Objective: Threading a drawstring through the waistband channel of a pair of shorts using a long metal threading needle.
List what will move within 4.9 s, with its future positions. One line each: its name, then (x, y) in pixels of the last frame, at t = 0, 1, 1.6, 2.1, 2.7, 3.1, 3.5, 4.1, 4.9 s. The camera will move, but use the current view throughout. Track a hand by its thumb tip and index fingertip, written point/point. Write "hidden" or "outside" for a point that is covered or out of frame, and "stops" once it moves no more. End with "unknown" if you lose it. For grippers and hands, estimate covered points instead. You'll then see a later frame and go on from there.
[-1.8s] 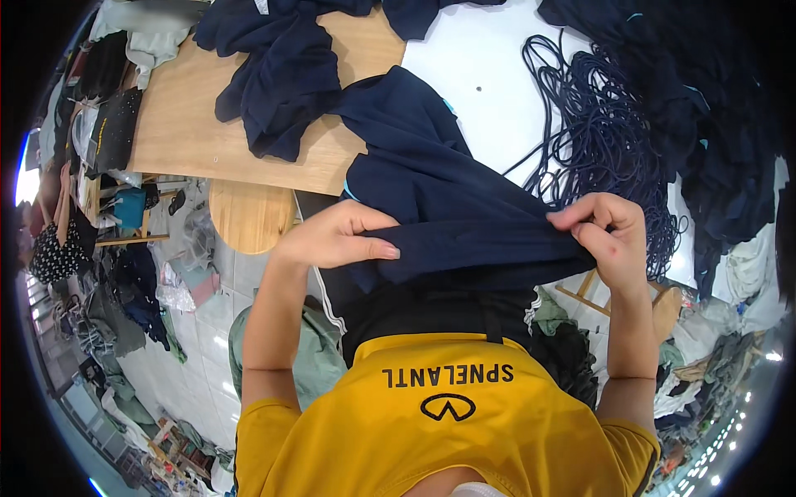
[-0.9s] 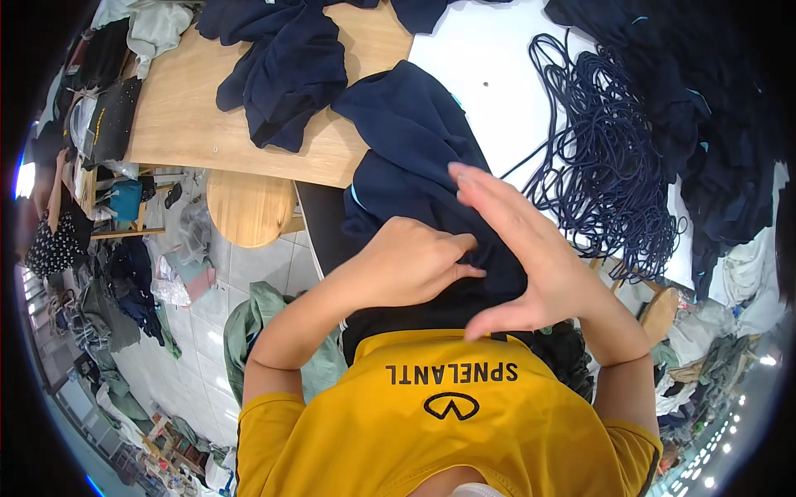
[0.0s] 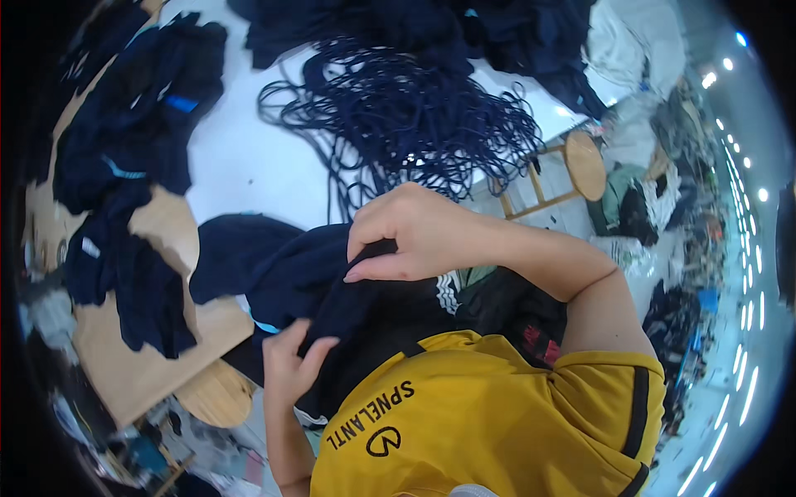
navy shorts: (292, 271) (304, 271) (318, 261) (320, 257) (324, 256) (328, 255) (320, 255) (280, 248) (322, 133)
left hand: (333, 339)/(316, 333) (359, 324)/(350, 319) (297, 329)/(320, 322) (343, 327)/(344, 327) (350, 330)/(350, 327) (339, 330)/(344, 328) (321, 322)/(328, 322) (231, 368)/(224, 312) outside/(168, 496)
right hand: (357, 279)/(358, 263) (384, 319)/(333, 273) (376, 267)/(384, 263) (380, 257)/(385, 251) (378, 287)/(377, 266) (390, 261)/(408, 252) (372, 261)/(390, 254) (301, 293)/(321, 287) (316, 86)/(302, 64)

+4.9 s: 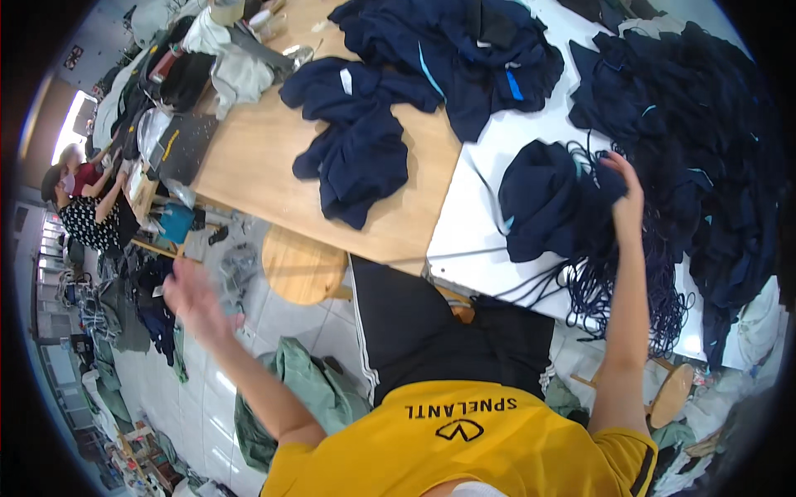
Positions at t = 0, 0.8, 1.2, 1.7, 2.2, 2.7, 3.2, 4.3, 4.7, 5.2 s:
navy shorts: (556, 203) (494, 213) (510, 203) (444, 251) (738, 118) hidden hidden hidden hidden hidden
long metal threading needle: hidden (361, 202) hidden hidden hidden hidden hidden hidden (486, 305) (402, 252)
navy drawstring: (373, 262) (428, 183) (446, 170) hidden hidden hidden hidden hidden hidden hidden
navy drawstring: hidden hidden hidden (529, 302) (529, 302) (526, 289) (533, 242) (470, 282) (497, 275) (460, 282)
left hand: (172, 284)/(171, 271) (315, 195)/(304, 192) (421, 242)/(404, 197) (445, 289)/(451, 231) (309, 264)/(297, 238) (372, 275)/(368, 246) (451, 279)/(464, 263) (473, 253)/(480, 250) (477, 305)/(484, 302) (361, 238)/(367, 207)
right hand: (605, 182)/(607, 158) (444, 235)/(433, 215) (484, 230)/(464, 177) (444, 253)/(422, 199) unknown

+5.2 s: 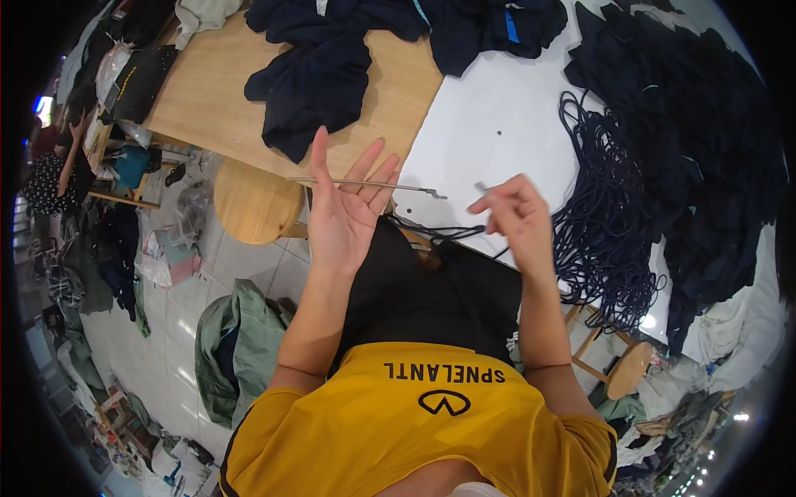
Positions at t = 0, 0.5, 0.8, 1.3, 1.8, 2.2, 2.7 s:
navy shorts: (311, 75) (311, 75) (311, 75) (311, 75) (311, 75) (339, 81) (397, 157)
long metal threading needle: (367, 185) (361, 186) (359, 189) (372, 199) (586, 172) (697, 171) (471, 138)
navy drawstring: (450, 232) (418, 238) (415, 236) (404, 228) (428, 241) (490, 233) (484, 245)
left hand: (320, 166)/(330, 130) (314, 176)/(314, 139) (319, 181)/(309, 142) (339, 194)/(327, 151) (381, 159)/(378, 119) (370, 95)/(364, 91) (349, 151)/(395, 137)
right hand: (497, 191)/(497, 195) (451, 202)/(452, 203) (450, 199)/(450, 203) (462, 178)/(439, 183) (492, 196)/(481, 173) (650, 197)/(680, 185) (460, 186)/(463, 168)

